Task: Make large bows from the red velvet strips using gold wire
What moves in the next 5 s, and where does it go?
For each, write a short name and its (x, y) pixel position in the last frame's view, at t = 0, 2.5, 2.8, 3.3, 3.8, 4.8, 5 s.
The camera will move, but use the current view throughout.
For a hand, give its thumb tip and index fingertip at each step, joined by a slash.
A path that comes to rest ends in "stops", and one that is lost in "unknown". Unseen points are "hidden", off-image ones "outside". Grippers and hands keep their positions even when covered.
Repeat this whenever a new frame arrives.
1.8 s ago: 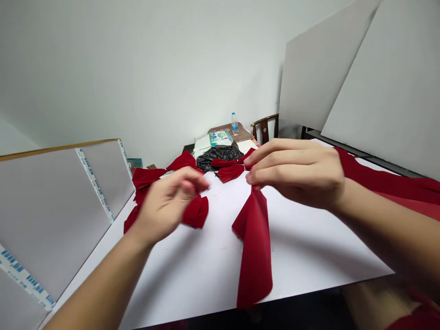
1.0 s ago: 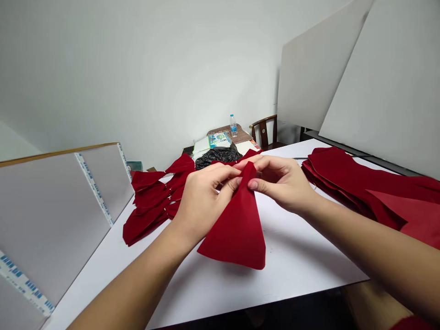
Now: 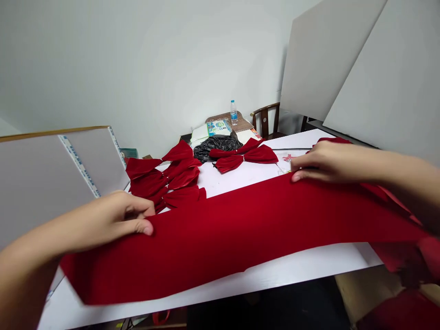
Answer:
red velvet strip with notched ends: (230, 229) (231, 226) (233, 224) (235, 209) stops
left hand: (171, 209)/(162, 212) (216, 231)/(215, 234) (223, 241)/(221, 238) (223, 231)/(222, 225) (223, 230)/(222, 227) (219, 225)/(218, 229) (220, 224)/(221, 228)
right hand: (292, 178)/(303, 182) (263, 225)/(248, 234) (248, 238)/(244, 232) (252, 222)/(248, 217) (252, 219)/(251, 218) (256, 214)/(257, 218) (254, 216)/(258, 221)

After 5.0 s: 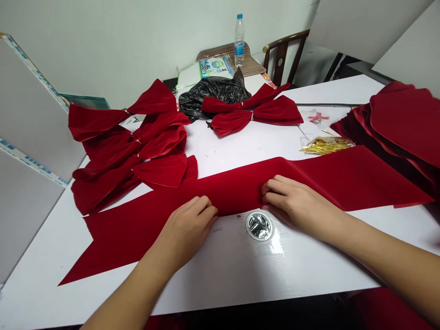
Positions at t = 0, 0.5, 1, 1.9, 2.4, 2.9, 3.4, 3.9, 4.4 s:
red velvet strip with notched ends: (238, 190) (238, 192) (239, 193) (238, 195) stops
right hand: (264, 203)/(267, 208) (265, 202)/(267, 209) (266, 201)/(277, 205) (265, 201)/(266, 205) (266, 200)/(268, 207) (266, 201)/(267, 205) (267, 200)/(274, 209) (268, 198)/(263, 201) (268, 198)/(263, 203)

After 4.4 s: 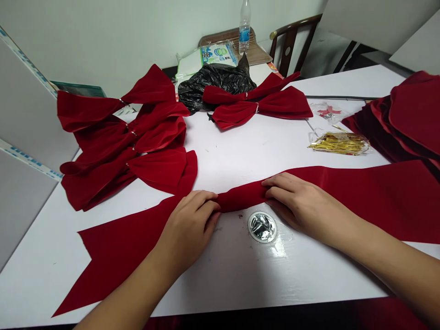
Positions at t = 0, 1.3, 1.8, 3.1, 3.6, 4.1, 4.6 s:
red velvet strip with notched ends: (241, 197) (244, 197) (244, 192) stops
left hand: (217, 210)/(220, 209) (226, 224)/(222, 221) (226, 224)/(222, 214) (218, 211)/(221, 211) (219, 210)/(221, 212) (217, 210)/(212, 219) (219, 209)/(223, 211)
right hand: (272, 198)/(267, 203) (270, 212)/(269, 211) (269, 208)/(267, 204) (273, 199)/(271, 204) (271, 200)/(271, 204) (272, 199)/(280, 208) (276, 196)/(270, 202)

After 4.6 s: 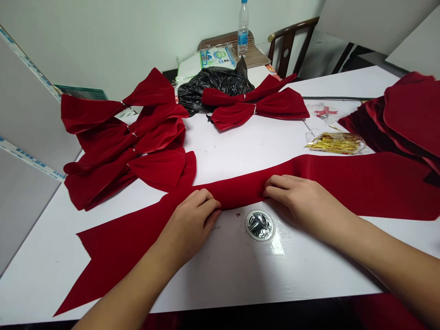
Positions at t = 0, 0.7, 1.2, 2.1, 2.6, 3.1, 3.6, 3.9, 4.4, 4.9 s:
red velvet strip with notched ends: (241, 191) (241, 193) (241, 196) (240, 197) (241, 197) (242, 201) (244, 201) (251, 199) stops
left hand: (217, 208)/(221, 210) (218, 209)/(222, 209) (219, 210)/(222, 212) (218, 209)/(222, 208) (218, 209)/(221, 209) (216, 208)/(212, 216) (216, 207)/(226, 202) (246, 208)/(244, 200) (247, 200)/(245, 204) (246, 204)/(244, 207)
right hand: (273, 195)/(267, 201) (269, 198)/(268, 205) (269, 198)/(272, 205) (270, 195)/(265, 200) (269, 195)/(265, 198) (271, 195)/(282, 204) (267, 196)/(262, 200) (267, 197)/(264, 201) (258, 206)/(256, 202) (262, 200)/(255, 204)

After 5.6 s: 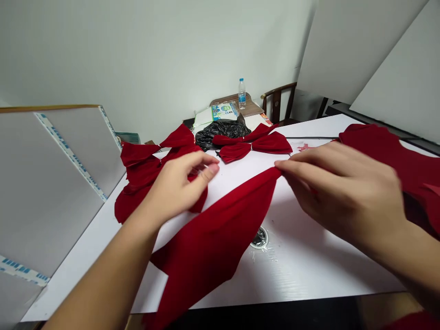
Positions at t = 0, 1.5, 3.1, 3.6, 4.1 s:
red velvet strip with notched ends: (276, 171) (258, 201) (263, 192) (264, 190) (288, 143)
wire-tied red velvet bow loop: (243, 138) (240, 104) (261, 185) (261, 185) (291, 128)
left hand: (220, 167)/(219, 167) (241, 104)/(234, 106) unknown
right hand: (291, 177)/(277, 175) (264, 197)/(255, 199) (272, 188)/(266, 189) (269, 186)/(258, 185) (300, 128)/(298, 132)

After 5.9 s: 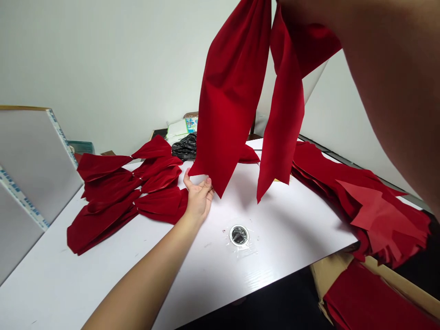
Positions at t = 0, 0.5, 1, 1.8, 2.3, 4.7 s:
red velvet strip with notched ends: hidden (246, 96) (227, 109) (226, 126) (230, 131) (236, 117)
wire-tied red velvet bow loop: hidden hidden hidden (226, 53) (239, 51) hidden
left hand: (213, 179)/(191, 169) (214, 184)/(213, 181) (205, 179)/(212, 179) (219, 184)/(217, 179) (217, 183)/(217, 188) (224, 185)/(215, 189)

